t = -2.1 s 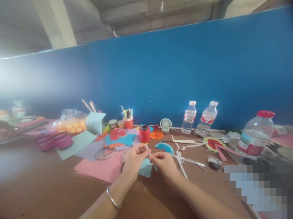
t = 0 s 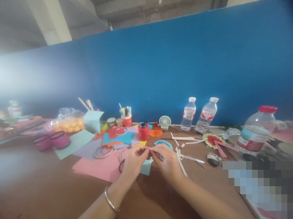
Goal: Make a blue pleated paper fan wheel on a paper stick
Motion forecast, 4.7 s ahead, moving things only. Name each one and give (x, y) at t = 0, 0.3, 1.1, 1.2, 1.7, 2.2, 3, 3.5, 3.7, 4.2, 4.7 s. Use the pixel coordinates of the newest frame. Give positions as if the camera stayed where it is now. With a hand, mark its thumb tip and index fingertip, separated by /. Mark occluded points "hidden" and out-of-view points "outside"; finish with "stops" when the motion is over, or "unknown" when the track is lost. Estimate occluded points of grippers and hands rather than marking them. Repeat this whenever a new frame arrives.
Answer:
light blue paper stick: (158, 156) (157, 156) (151, 156) (151, 157) (151, 157) (151, 157) (152, 148) (150, 148) (150, 147) (148, 149) (153, 150)
left hand: (149, 150)/(150, 152) (149, 151)/(150, 153) (148, 154)/(150, 156) (148, 154)/(150, 156) (147, 155)/(149, 157) (148, 155)/(150, 157) (138, 144)/(137, 145) (143, 147)/(143, 147) (145, 146)/(145, 147) (147, 148)/(145, 150) (144, 145)/(142, 147)
right hand: (153, 152)/(149, 153) (153, 153)/(149, 154) (154, 154)/(151, 157) (154, 154)/(151, 157) (155, 154)/(152, 157) (155, 154)/(153, 157) (171, 139)/(172, 145) (153, 149)/(151, 149) (154, 149)/(152, 148) (154, 155)/(148, 150) (154, 152)/(150, 147)

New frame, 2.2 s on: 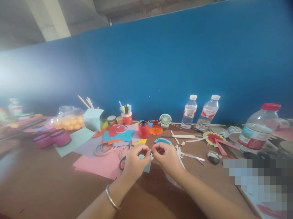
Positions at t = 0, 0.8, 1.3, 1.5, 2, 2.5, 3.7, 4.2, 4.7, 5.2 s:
light blue paper stick: (151, 155) (152, 145) (150, 146) (150, 145) (148, 147) (153, 148) (148, 146) (151, 147) (152, 149) (156, 152)
left hand: (148, 153)/(150, 155) (138, 142)/(137, 143) (143, 144)/(143, 145) (145, 144)/(145, 145) (147, 145)/(145, 148) (144, 143)/(142, 145) (150, 146)/(149, 149) (150, 147)/(150, 149) (151, 148)/(151, 148) (149, 146)/(147, 147)
right hand: (155, 152)/(153, 154) (171, 137)/(172, 143) (153, 147)/(151, 147) (154, 147)/(152, 146) (154, 153)/(148, 148) (154, 150)/(150, 145) (156, 150)/(148, 147) (157, 149)/(149, 145) (157, 152)/(146, 145) (156, 143)/(154, 148)

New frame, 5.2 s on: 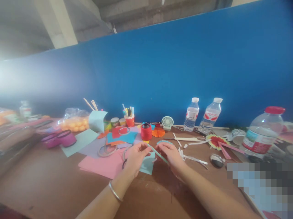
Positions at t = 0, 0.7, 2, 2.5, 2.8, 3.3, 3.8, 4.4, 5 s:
blue pleated paper fan: (165, 143) (165, 143) (170, 140) (169, 137) (166, 137) (167, 132) (178, 121) (177, 117) (191, 113)
left hand: (152, 148)/(150, 148) (150, 151)/(149, 149) (149, 151)/(149, 152) (159, 144)/(160, 131) (155, 136)/(157, 130) (158, 133)/(161, 129) (169, 120)/(172, 119) (168, 118)/(170, 118) (175, 123)/(174, 123)
right hand: (159, 145)/(157, 150) (160, 153)/(161, 155) (174, 144)/(174, 128) (173, 138)/(177, 122) (175, 139)/(177, 124) (173, 134)/(176, 121) (177, 123)/(174, 116) (182, 118)/(181, 114) (179, 125)/(181, 134)

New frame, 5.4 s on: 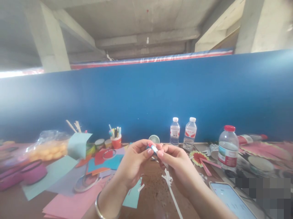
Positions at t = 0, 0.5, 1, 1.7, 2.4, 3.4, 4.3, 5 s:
left hand: (155, 149)/(154, 148) (155, 149)/(154, 149) (155, 150)/(155, 150) (154, 147)/(157, 145) (155, 147)/(159, 146) (155, 148)/(157, 137) (156, 149)/(157, 138) (157, 152)/(160, 140)

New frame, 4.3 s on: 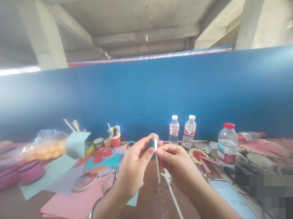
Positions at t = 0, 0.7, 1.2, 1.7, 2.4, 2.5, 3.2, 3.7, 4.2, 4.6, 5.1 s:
blue pleated paper fan: (153, 145) (155, 147) (154, 147) (156, 146) (158, 145) (158, 144) (159, 144) (160, 145) (163, 148) (166, 157) (162, 152)
left hand: (154, 147)/(156, 136) (155, 150)/(159, 138) (152, 148)/(153, 137) (153, 150)/(154, 151) (152, 153)/(157, 148) (152, 153)/(157, 148) (154, 154)/(159, 148) (153, 156)/(158, 150) (155, 158)/(160, 152) (157, 162)/(165, 160) (157, 162)/(154, 141)
right hand: (157, 151)/(157, 158) (157, 152)/(158, 159) (156, 153)/(159, 161) (157, 150)/(159, 159) (160, 149)/(162, 158) (160, 149)/(162, 158) (158, 151)/(163, 158) (158, 155)/(163, 157) (158, 157)/(158, 144) (163, 160)/(163, 156) (166, 154)/(168, 148)

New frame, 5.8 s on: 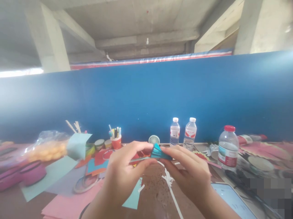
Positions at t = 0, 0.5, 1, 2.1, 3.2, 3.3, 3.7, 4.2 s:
light blue paper stick: (140, 159) (142, 165) (143, 164) (139, 150) (142, 169) (142, 169) (143, 171) (143, 172)
blue pleated paper fan: (160, 152) (157, 162) (159, 163) (154, 146) (150, 166) (150, 168) (152, 171) (153, 173)
left hand: (152, 159)/(152, 146) (151, 166)/(153, 159) (150, 167)/(150, 161) (141, 152)/(138, 158) (102, 168)/(103, 168) (108, 168)/(110, 167) (126, 176)/(125, 177) (118, 183)/(126, 176)
right hand: (164, 158)/(160, 150) (162, 164)/(157, 163) (164, 153)/(164, 163) (164, 143)/(163, 142) (157, 164)/(160, 159) (158, 166)/(159, 159) (157, 168)/(155, 170) (141, 194)/(136, 192)

